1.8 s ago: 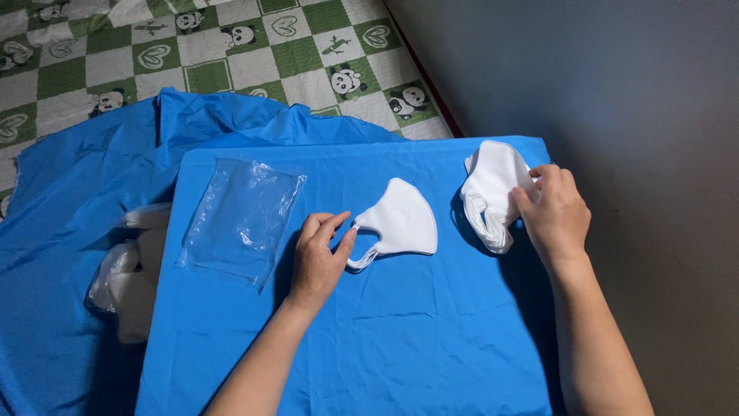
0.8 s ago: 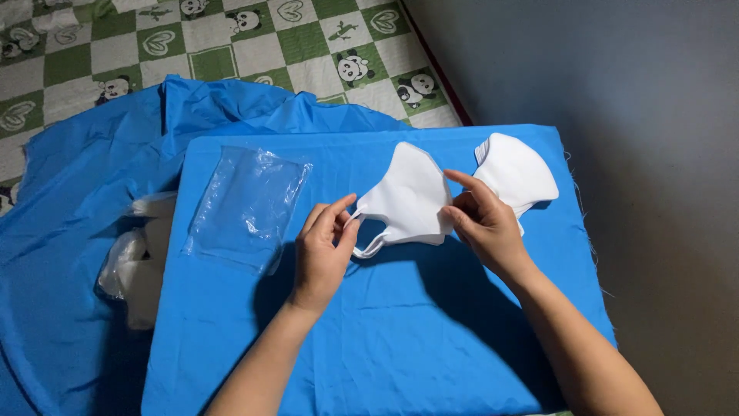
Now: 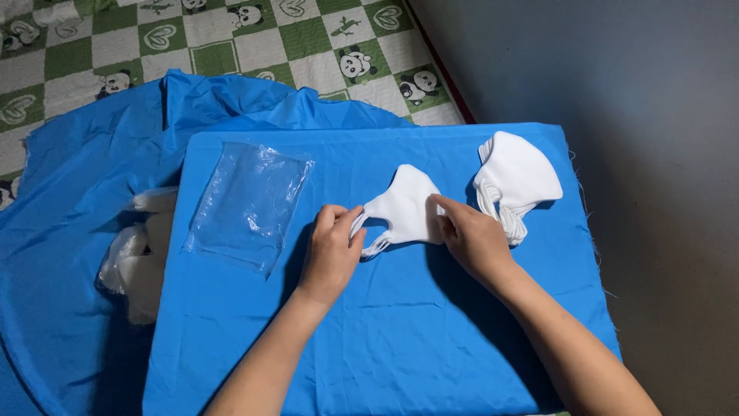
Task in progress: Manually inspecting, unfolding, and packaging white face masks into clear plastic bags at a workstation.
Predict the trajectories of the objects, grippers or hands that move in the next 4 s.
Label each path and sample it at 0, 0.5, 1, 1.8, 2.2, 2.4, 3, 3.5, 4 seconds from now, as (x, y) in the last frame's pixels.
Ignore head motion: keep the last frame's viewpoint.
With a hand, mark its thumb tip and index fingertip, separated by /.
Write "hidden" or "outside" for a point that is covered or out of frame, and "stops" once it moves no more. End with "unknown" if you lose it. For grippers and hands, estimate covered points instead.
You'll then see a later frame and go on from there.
white face mask: (518, 171) (518, 171) (518, 171) (519, 168) (519, 165) (520, 161) (413, 193) (407, 207) (406, 208)
left hand: (361, 230)/(361, 209) (368, 227)/(362, 208) (363, 222)/(359, 201) (364, 219)/(359, 205) (364, 220)/(359, 205) (367, 222)/(360, 198) (355, 220)/(354, 194) (361, 229)/(360, 206) (357, 229)/(357, 209)
right hand: (446, 221)/(435, 195) (451, 219)/(441, 195) (527, 185)/(555, 160) (527, 188)/(558, 161) (540, 182)/(554, 174) (554, 175)/(551, 174) (453, 207)/(454, 174) (443, 219)/(436, 189) (444, 224)/(431, 200)

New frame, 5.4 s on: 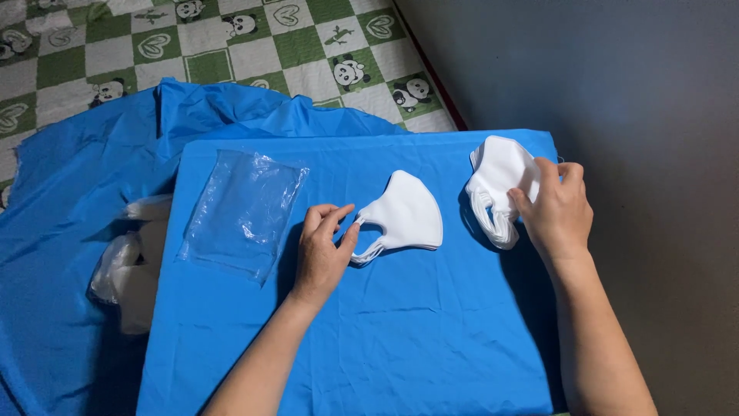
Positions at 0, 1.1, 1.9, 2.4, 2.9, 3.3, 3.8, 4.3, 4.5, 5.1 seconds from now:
white face mask: (503, 172) (415, 197) (402, 212) (406, 213) (406, 213) (406, 213) (406, 213) hidden hidden hidden
white face mask: hidden (508, 176) (508, 176) (508, 176) (508, 176) (505, 175) (479, 174) (410, 200) (406, 204) (402, 212)
right hand: (517, 194)/(542, 164) (451, 207)/(454, 172) (437, 223)/(426, 200) (457, 211)/(447, 192) (524, 189)/(550, 169) (524, 191)/(547, 171) (517, 194)/(512, 183) (448, 213)/(450, 179) (444, 218)/(442, 183) (437, 222)/(429, 194)

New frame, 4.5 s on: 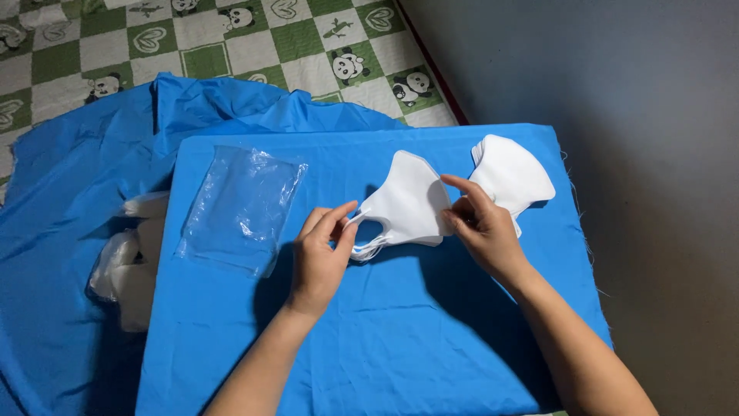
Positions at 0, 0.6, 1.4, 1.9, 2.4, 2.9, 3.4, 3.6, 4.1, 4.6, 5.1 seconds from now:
white face mask: (513, 171) (513, 171) (513, 171) (513, 171) (507, 169) (505, 170) (505, 170) (504, 169) (424, 208) (411, 197) (405, 206)
left hand: (353, 224)/(353, 202) (354, 232)/(355, 209) (361, 229)/(356, 207) (360, 221)/(355, 204) (359, 221)/(356, 204) (359, 222)/(356, 205) (358, 223)/(355, 204) (357, 222)/(355, 205) (393, 256)/(371, 190) (357, 224)/(357, 200) (358, 231)/(354, 207)
right hand: (448, 214)/(447, 178) (441, 218)/(433, 190) (463, 207)/(456, 180) (520, 186)/(549, 164) (522, 187)/(553, 160) (522, 189)/(550, 157) (522, 189)/(544, 160) (536, 182)/(541, 171) (476, 212)/(471, 197) (452, 207)/(448, 179) (440, 216)/(429, 194)

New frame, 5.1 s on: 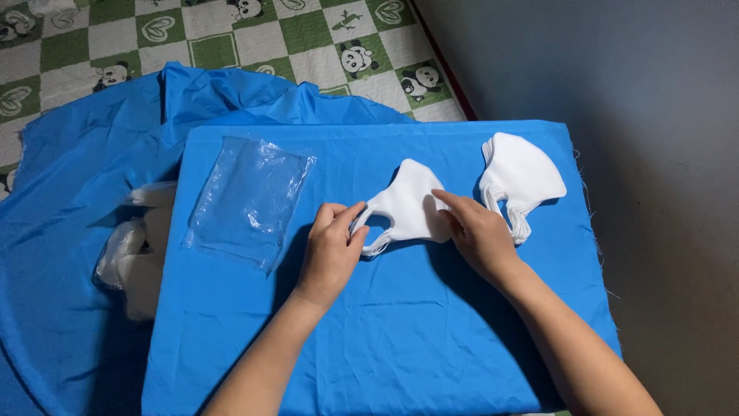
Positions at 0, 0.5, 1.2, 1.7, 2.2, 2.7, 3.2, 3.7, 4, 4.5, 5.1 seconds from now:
white face mask: (523, 171) (523, 171) (523, 171) (518, 170) (505, 166) (422, 195) (414, 203) stops
right hand: (446, 214)/(436, 192) (448, 214)/(436, 204) (537, 182)/(568, 160) (537, 180)/(559, 166) (541, 182)/(545, 176) (459, 206)/(461, 174) (449, 213)/(444, 184) (448, 213)/(439, 189) (449, 215)/(440, 190) (447, 219)/(435, 199) (528, 186)/(560, 160)

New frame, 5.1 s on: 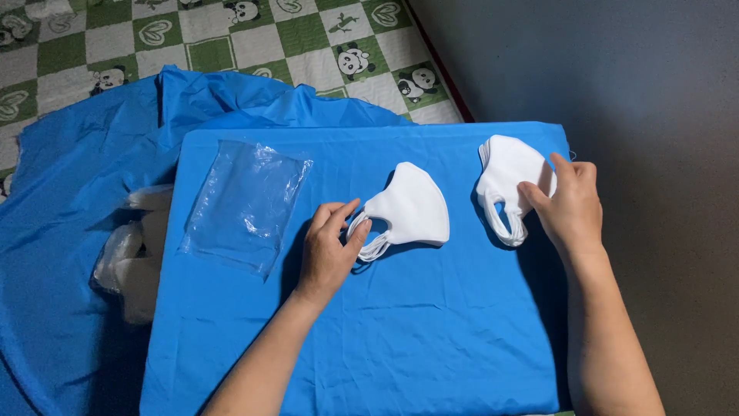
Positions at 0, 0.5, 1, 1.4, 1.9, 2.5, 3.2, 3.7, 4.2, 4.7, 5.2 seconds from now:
white face mask: (514, 170) (513, 171) (515, 164) (417, 215) (411, 201) stops
left hand: (369, 222)/(357, 202) (367, 222)/(357, 202) (364, 223)/(356, 198) (383, 245)/(372, 198) (357, 226)/(357, 200) (355, 230)/(358, 206) (354, 229)/(359, 207) (367, 223)/(357, 200) stops
right hand: (525, 185)/(556, 159) (524, 187)/(553, 163) (553, 171)/(554, 171) (464, 214)/(462, 202) (449, 212)/(444, 185) (444, 211)/(434, 191) (445, 213)/(432, 198) (490, 191)/(487, 167) (530, 186)/(561, 165) stops

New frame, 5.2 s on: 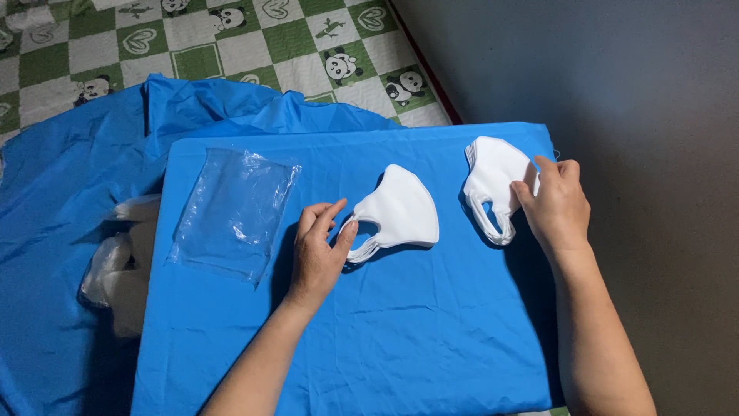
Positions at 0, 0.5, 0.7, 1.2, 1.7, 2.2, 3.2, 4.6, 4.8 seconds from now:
white face mask: (500, 171) (498, 170) (500, 167) (414, 200) (397, 196) (395, 204) (396, 208) (396, 208) hidden
white face mask: hidden hidden hidden (498, 171) (498, 171) (498, 171) (498, 171) (459, 191) (409, 214)
left hand: (352, 222)/(343, 202) (352, 223)/(343, 202) (353, 223)/(344, 202) (380, 258)/(354, 192) (345, 226)/(341, 199) (348, 232)/(345, 208) (352, 225)/(341, 204) (366, 255)/(353, 191) (382, 263)/(367, 203)
right hand: (519, 184)/(541, 163) (518, 184)/(538, 163) (526, 182)/(540, 168) (463, 218)/(458, 201) (441, 208)/(441, 172) (434, 215)/(425, 187) (510, 180)/(519, 155) (503, 202)/(499, 190) (458, 219)/(452, 207)

